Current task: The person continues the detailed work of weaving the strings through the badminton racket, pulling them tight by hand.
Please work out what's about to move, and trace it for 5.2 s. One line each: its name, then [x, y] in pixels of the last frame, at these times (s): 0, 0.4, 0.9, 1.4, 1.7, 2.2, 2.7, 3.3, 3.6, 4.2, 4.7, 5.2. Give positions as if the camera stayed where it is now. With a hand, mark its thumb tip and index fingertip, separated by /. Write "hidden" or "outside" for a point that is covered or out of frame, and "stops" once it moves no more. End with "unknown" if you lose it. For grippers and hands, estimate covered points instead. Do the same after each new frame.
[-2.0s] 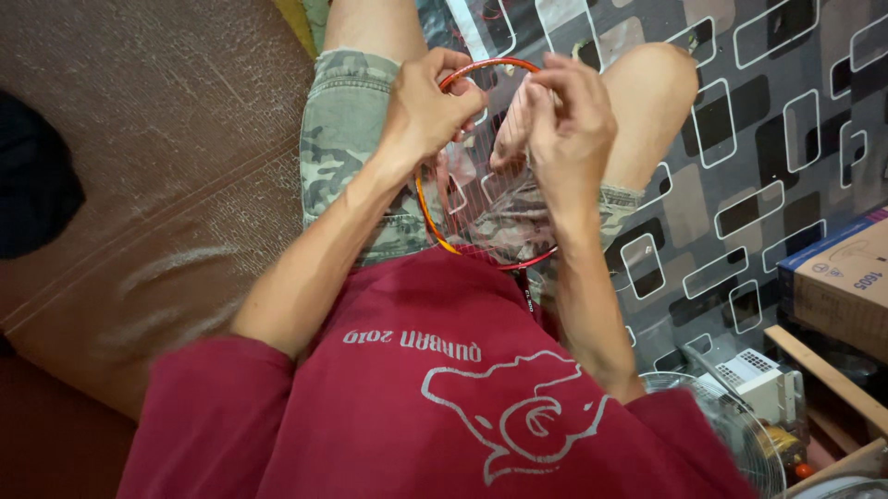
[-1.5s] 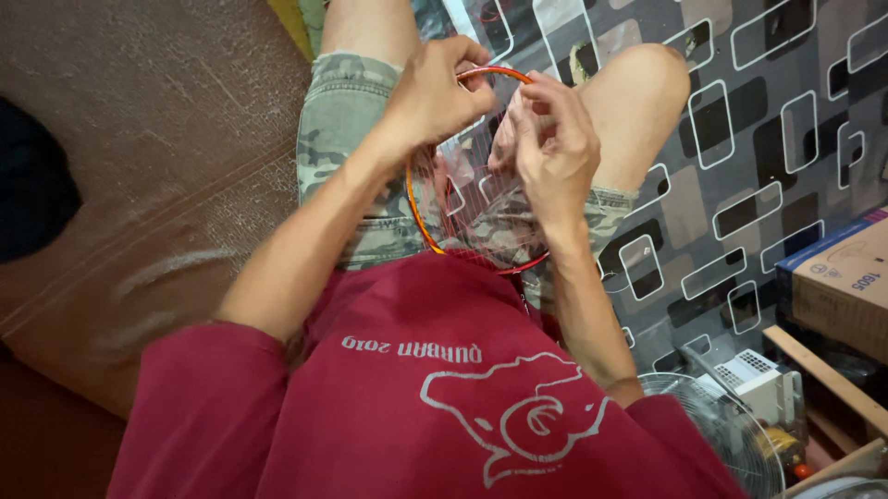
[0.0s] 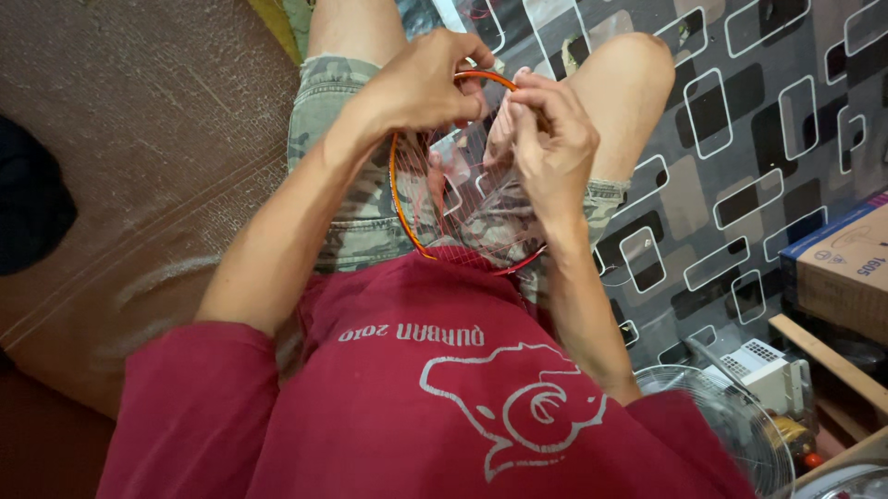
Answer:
orange and red badminton racket: [469, 177] [469, 178] [470, 183] [468, 185] [465, 186] [464, 185] [465, 188] [458, 188] [458, 189] [409, 108] [402, 104] [403, 104]
thin red racket string: [458, 152] [459, 155] [462, 160] [462, 160] [459, 160] [461, 160] [460, 161] [456, 162] [454, 185] [436, 148] [474, 134] [484, 134]
left hand: [469, 96]/[489, 76] [479, 120]/[509, 88] [488, 127]/[493, 102] [479, 129]/[493, 95] [477, 130]/[489, 96] [479, 142]/[515, 106] [498, 142]/[502, 100] [486, 141]/[503, 110] [511, 118]/[509, 119] [564, 173]/[577, 168] [460, 119]/[469, 116] [483, 129]/[480, 127]
right hand: [521, 106]/[511, 96] [502, 119]/[494, 108] [536, 130]/[531, 122] [515, 129]/[521, 122] [507, 130]/[518, 123] [507, 132]/[499, 126] [548, 117]/[537, 114] [506, 138]/[505, 116] [527, 121]/[518, 117] [505, 144]/[509, 107] [499, 138]/[502, 104] [499, 137]/[500, 105]

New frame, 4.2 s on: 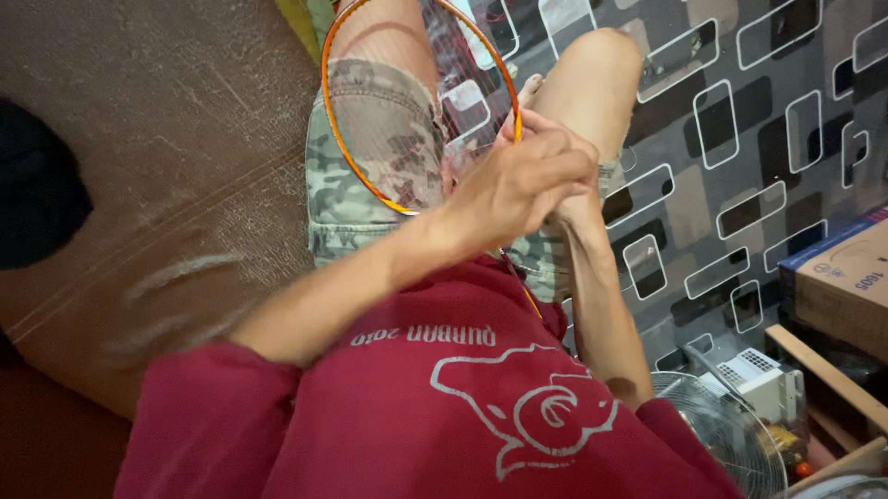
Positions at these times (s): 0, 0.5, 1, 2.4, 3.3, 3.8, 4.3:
orange and red badminton racket: [423, 111] [416, 107] [417, 106] [417, 107] [418, 107] [528, 64] [516, 69]
thin red racket string: [455, 155] [492, 141] [501, 142] [503, 144] [527, 141] [343, 162] [448, 154]
left hand: [583, 185]/[597, 181] [479, 126]/[488, 123] [500, 136]/[497, 135] [503, 127]/[494, 132] [528, 140]/[515, 139] [204, 87]/[177, 90] [433, 144]/[438, 141]
right hand: [518, 150]/[523, 113] [513, 144]/[517, 110] [513, 144]/[515, 111] [514, 144]/[512, 111] [553, 128]/[552, 143] [541, 163]/[545, 173] [528, 163]/[527, 163]

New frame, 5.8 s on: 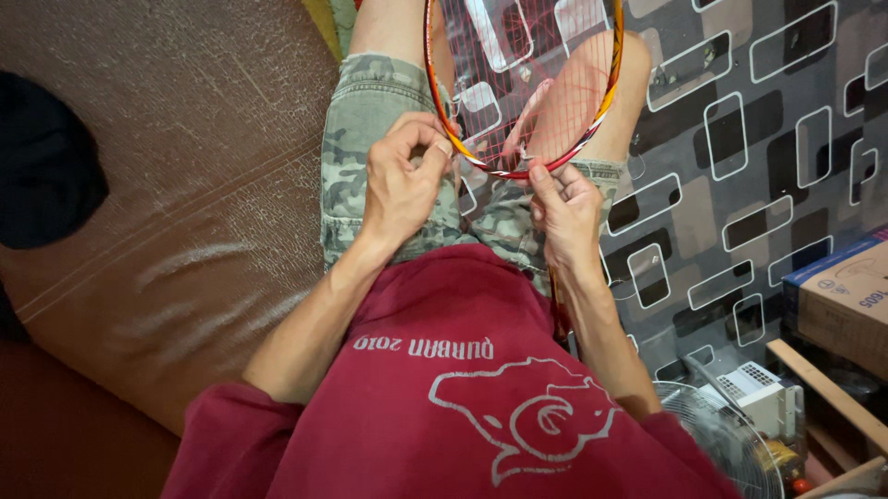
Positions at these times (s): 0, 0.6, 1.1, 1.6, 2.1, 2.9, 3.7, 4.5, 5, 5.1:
orange and red badminton racket: [522, 76] [521, 76] [511, 75] [509, 74] [509, 75] [519, 74] [527, 110] [517, 124] [521, 133] [520, 134]
thin red racket string: [458, 147] [458, 149] [450, 148] [450, 147] [460, 140] [468, 137] [470, 123] [480, 125] [483, 106] [483, 104]
left hand: [443, 146]/[448, 159] [445, 148]/[446, 151] [433, 148]/[438, 160] [434, 150]/[440, 153] [449, 135]/[434, 105] [458, 126]/[453, 90] [454, 76]/[441, 43] [468, 81]/[463, 69] [480, 80]/[473, 64] [479, 81]/[468, 64]
right hand: [536, 164]/[535, 166] [535, 166]/[534, 166] [529, 167]/[528, 169] [527, 165]/[526, 165] [522, 166]/[524, 164] [530, 166]/[530, 166] [600, 201]/[640, 187] [541, 8]/outside [483, 77]/[484, 57] [479, 78]/[486, 71]

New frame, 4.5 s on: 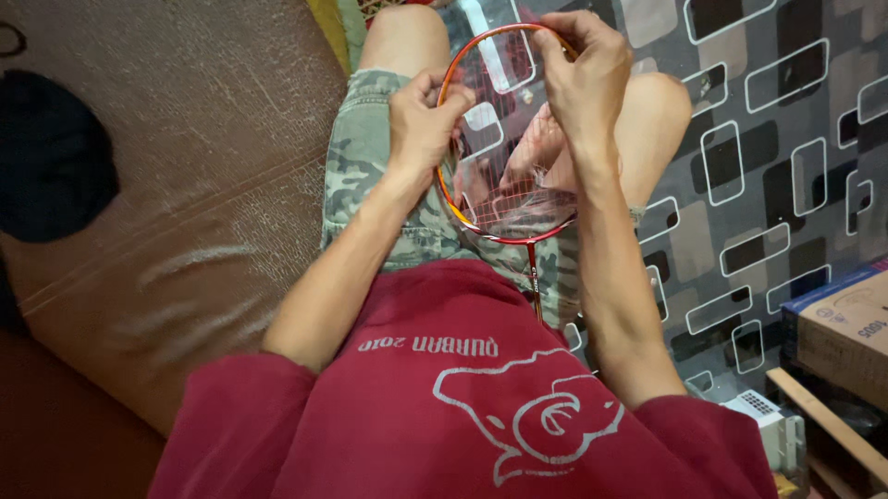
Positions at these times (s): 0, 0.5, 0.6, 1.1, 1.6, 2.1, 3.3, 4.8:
orange and red badminton racket: [516, 139] [519, 147] [518, 148] [500, 154] [500, 162] [499, 168] [480, 193] [478, 205]
thin red racket string: [480, 139] [483, 120] [484, 119] [474, 137] [478, 141] [482, 143] [475, 164] [485, 174]
left hand: [470, 97]/[465, 86] [482, 96]/[476, 82] [480, 97]/[470, 82] [467, 96]/[456, 86] [482, 94]/[479, 73] [495, 93]/[500, 53] [496, 118]/[498, 104] [505, 153]/[525, 109]
right hand: [541, 32]/[538, 22] [484, 93]/[485, 74] [480, 94]/[487, 87] [550, 71]/[543, 66] [554, 88]/[548, 90] [509, 102]/[523, 77] [534, 132]/[535, 126] [523, 155]/[527, 138]

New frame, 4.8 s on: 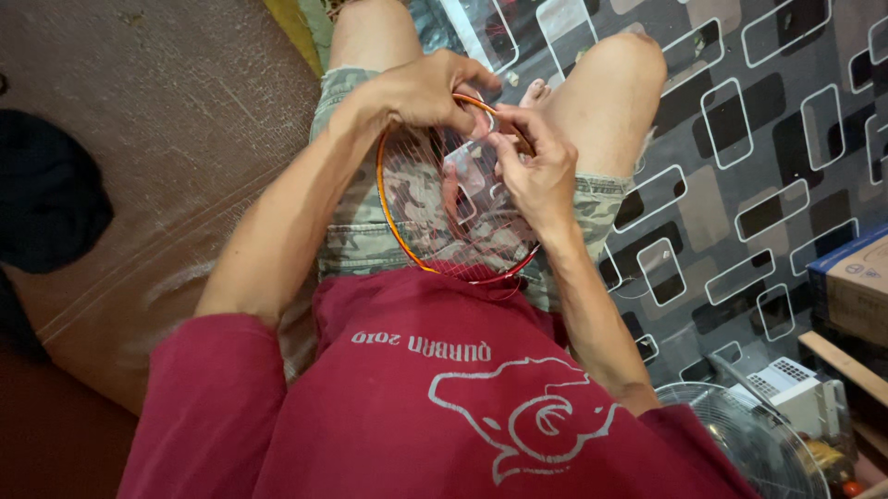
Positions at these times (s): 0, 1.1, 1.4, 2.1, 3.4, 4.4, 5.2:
orange and red badminton racket: [461, 190] [462, 196] [456, 194] [448, 190] [402, 102] [403, 104] [431, 90]
thin red racket string: [463, 158] [464, 165] [461, 165] [450, 162] [477, 130] [484, 129] [503, 150]
left hand: [482, 135]/[499, 88] [489, 138]/[501, 97] [479, 139]/[497, 106] [469, 129]/[486, 99] [465, 106]/[466, 112] [473, 108]/[471, 114] [516, 85]/[528, 99]
right hand: [497, 134]/[498, 115] [510, 134]/[515, 120] [498, 126]/[487, 121] [485, 125]/[476, 121] [500, 122]/[501, 95] [499, 125]/[500, 95] [523, 141]/[514, 160]

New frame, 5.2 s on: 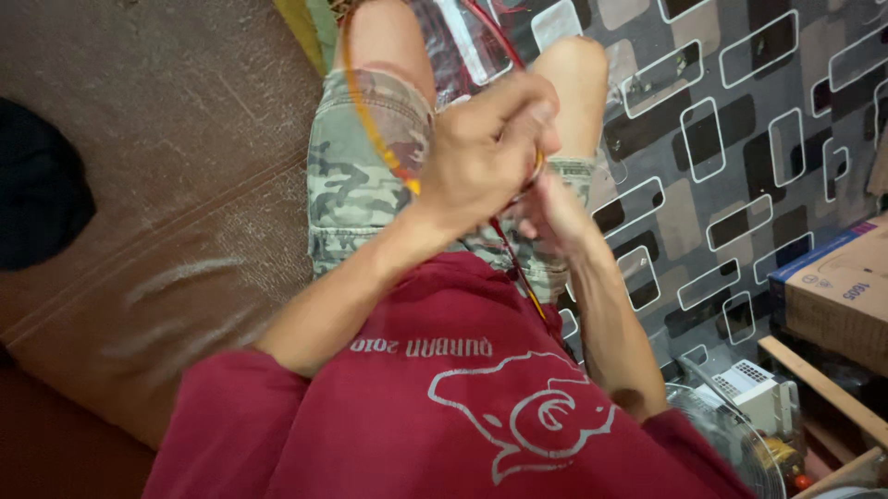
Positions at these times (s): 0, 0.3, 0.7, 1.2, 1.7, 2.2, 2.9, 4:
orange and red badminton racket: [437, 97] [505, 87] [545, 70] [494, 73] [496, 73] [497, 74] [481, 74] [488, 74]
thin red racket string: [524, 166] [482, 171] [233, 150] [443, 171] [450, 186] stops
left hand: [542, 104]/[552, 118] [434, 89]/[445, 103] outside [397, 119]/[402, 122] [410, 144]/[420, 153] [418, 147]/[426, 153] [422, 136]/[417, 117] [422, 131]/[407, 90]
right hand: [527, 153]/[516, 170] [524, 172]/[506, 177] [560, 139]/[561, 131] [502, 160]/[510, 152] [505, 163]/[507, 156] [507, 163]/[509, 155] [495, 164]/[498, 156] [497, 166]/[503, 160]

